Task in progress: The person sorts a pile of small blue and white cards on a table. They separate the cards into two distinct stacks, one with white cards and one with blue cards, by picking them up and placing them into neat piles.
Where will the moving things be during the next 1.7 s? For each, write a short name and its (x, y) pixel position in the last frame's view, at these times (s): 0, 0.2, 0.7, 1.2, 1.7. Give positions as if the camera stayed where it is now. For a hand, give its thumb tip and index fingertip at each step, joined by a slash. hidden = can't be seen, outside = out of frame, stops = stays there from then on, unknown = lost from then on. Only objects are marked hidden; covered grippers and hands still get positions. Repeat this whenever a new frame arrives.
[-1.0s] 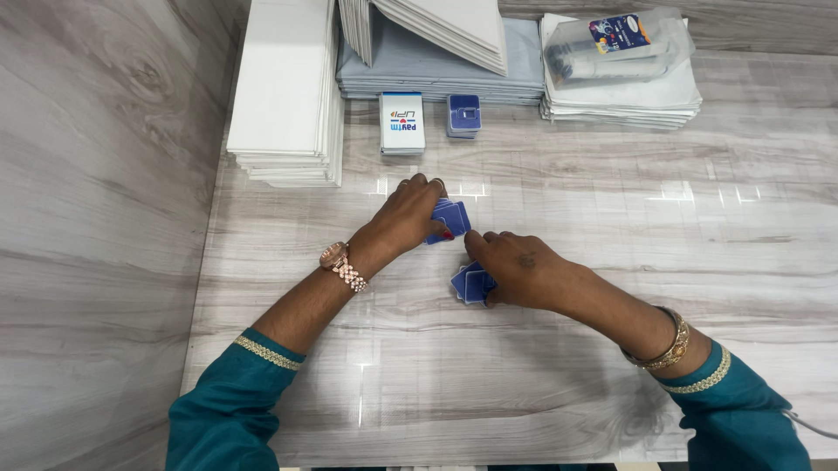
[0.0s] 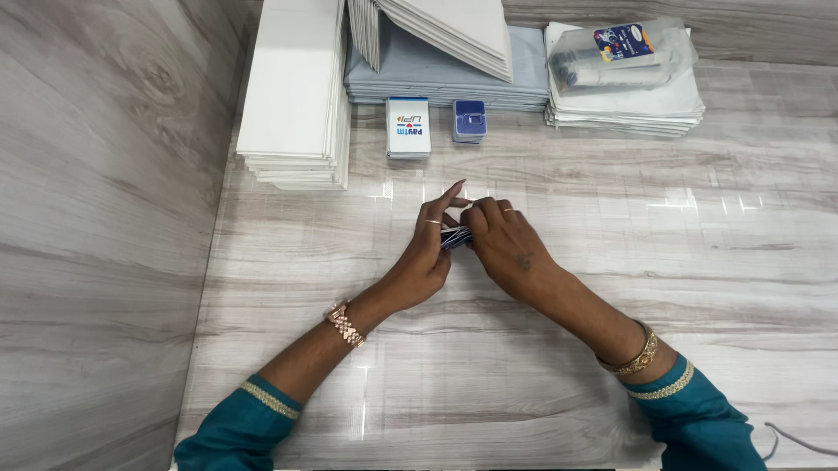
bunch of small blue cards: (456, 237) (454, 236) (462, 225) (470, 209) (490, 108)
left hand: (439, 257)/(459, 182) (460, 253)/(463, 173) (450, 234)/(442, 160) (452, 230)/(445, 163) (494, 153)/(465, 98)
right hand: (477, 238)/(471, 217) (469, 246)/(457, 216) (476, 238)/(457, 195) (478, 222)/(467, 184) (487, 111)/(502, 90)

